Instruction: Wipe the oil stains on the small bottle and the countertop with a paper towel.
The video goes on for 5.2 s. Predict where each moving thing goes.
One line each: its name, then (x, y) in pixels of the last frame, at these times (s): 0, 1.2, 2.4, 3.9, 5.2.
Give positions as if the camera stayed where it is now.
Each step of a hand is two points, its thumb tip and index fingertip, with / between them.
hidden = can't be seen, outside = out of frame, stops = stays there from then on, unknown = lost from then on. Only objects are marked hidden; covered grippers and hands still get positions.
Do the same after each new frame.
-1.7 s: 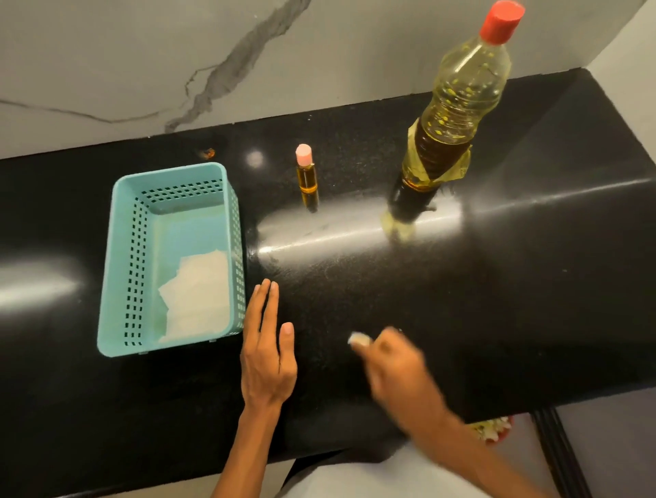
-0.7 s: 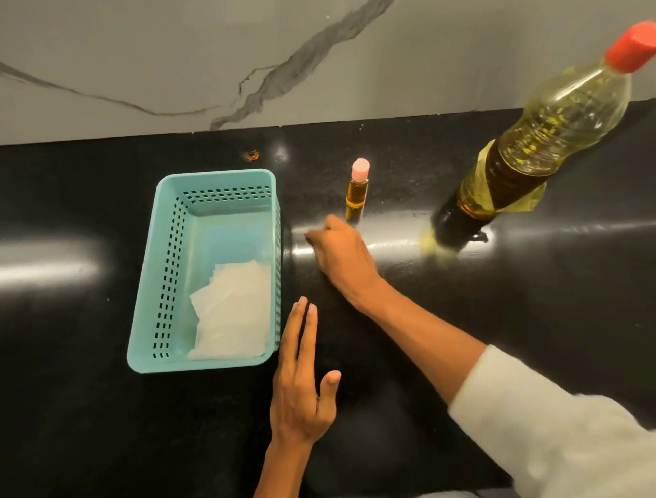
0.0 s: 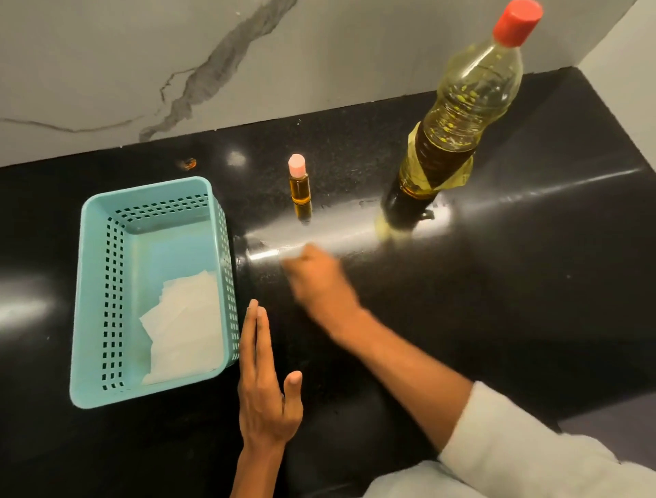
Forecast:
small wad of white paper towel: hidden (496, 232) (360, 300) outside hidden
left hand: (294, 355)/(262, 309) (296, 351)/(273, 309) (281, 364)/(268, 327) outside unknown
right hand: (293, 277)/(293, 277) (497, 247)/(491, 246) (357, 320)/(350, 317) outside unknown

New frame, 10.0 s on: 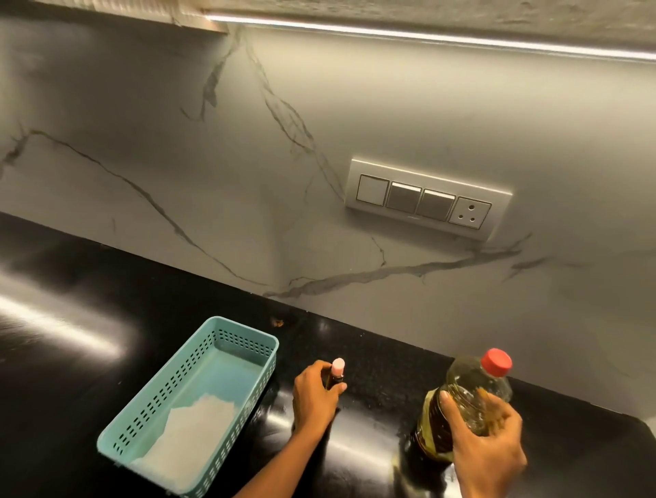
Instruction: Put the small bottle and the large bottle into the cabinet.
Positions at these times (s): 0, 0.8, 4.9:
small oil bottle with pink cap: (335, 378) (214, 412) hidden
large oil bottle with red cap: (463, 409) outside hidden
left hand: (345, 386)/(335, 374) (237, 421)/(215, 398) unknown
right hand: (442, 397)/(488, 395) outside/(466, 490) unknown

